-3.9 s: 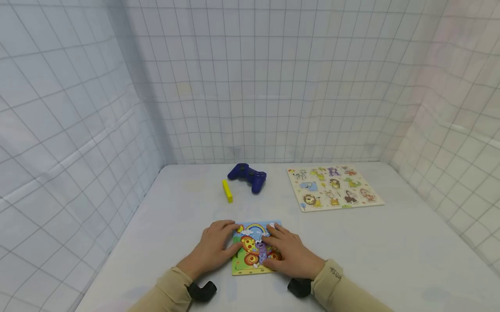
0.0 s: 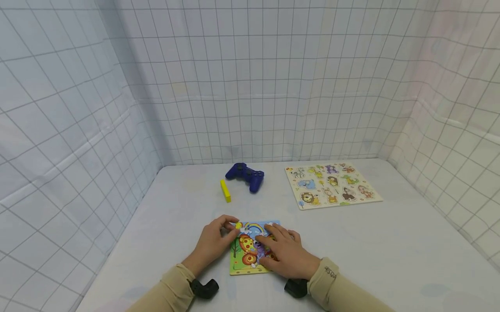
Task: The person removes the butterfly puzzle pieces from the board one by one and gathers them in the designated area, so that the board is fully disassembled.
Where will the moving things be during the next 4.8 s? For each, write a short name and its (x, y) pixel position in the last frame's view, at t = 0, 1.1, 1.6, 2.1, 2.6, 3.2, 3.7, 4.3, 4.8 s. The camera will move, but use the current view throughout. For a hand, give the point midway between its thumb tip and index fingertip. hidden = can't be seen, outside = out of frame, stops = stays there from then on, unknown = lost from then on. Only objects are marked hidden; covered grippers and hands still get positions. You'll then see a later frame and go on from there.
puzzle piece with yellow sun: (241, 229) (242, 229) (233, 225) (201, 219) (184, 233) stops
left hand: (231, 226) (231, 226) (220, 222) (189, 215) (172, 228) (173, 229) (174, 231) (212, 223) (239, 232)

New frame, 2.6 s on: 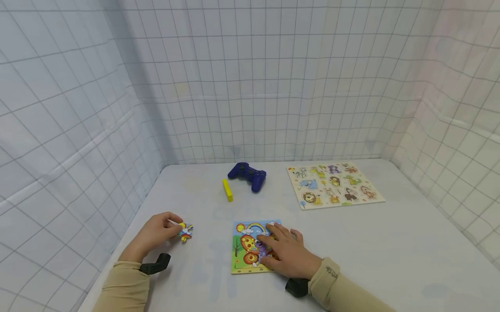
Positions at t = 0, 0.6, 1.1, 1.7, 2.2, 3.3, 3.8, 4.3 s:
left hand: (175, 226) (175, 228) (176, 230) (214, 222) (241, 231) (242, 230) stops
right hand: (250, 247) (250, 247) (250, 248) (250, 247) (250, 246) (259, 240) stops

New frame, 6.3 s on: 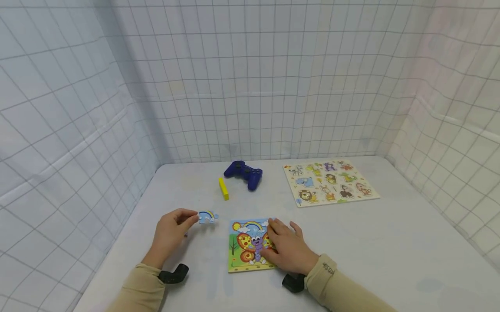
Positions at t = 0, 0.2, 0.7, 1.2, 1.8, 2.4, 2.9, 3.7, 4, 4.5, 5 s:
blue puzzle piece with rainbow: (206, 217) (198, 219) (200, 227) (200, 229) stops
left hand: (190, 216) (183, 217) (185, 224) (184, 228) (183, 228) (185, 229) (186, 229) (228, 223) (252, 223) (252, 228) (254, 231)

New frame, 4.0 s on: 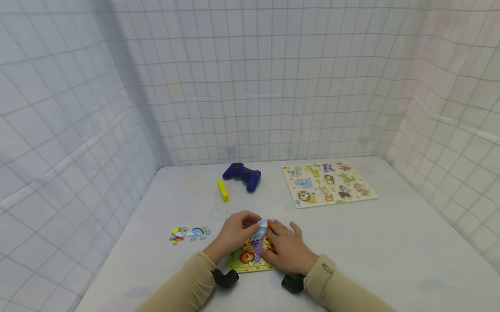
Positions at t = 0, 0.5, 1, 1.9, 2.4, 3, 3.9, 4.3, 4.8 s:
puzzle piece with cloud and wing tip: (266, 224) (266, 224) (266, 224) (269, 226) (269, 227) (266, 224) (245, 221) (218, 221) (218, 228)
left hand: (251, 224) (252, 229) (253, 232) (256, 228) (257, 228) (255, 225) (235, 222) (208, 223) (208, 229)

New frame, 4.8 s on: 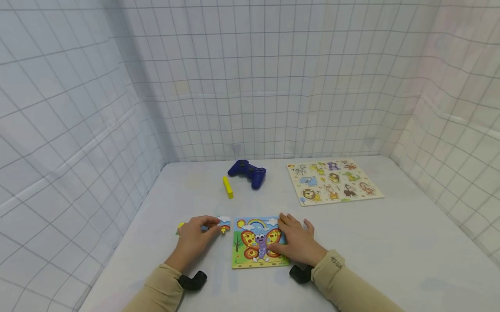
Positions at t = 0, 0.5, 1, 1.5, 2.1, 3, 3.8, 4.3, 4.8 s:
left hand: (213, 225) (215, 226) (215, 229) (214, 229) (216, 227) (234, 238) (234, 238) (234, 237) (231, 233)

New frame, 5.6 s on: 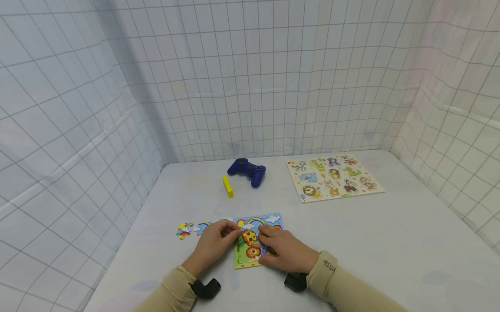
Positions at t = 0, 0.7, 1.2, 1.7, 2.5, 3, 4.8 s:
puzzle piece with tree and spotted wing: (246, 237) (246, 238) (246, 237) (245, 237) (233, 236) (190, 245) (180, 247)
left hand: (232, 231) (232, 232) (232, 232) (231, 231) (219, 228) (178, 237) (182, 227)

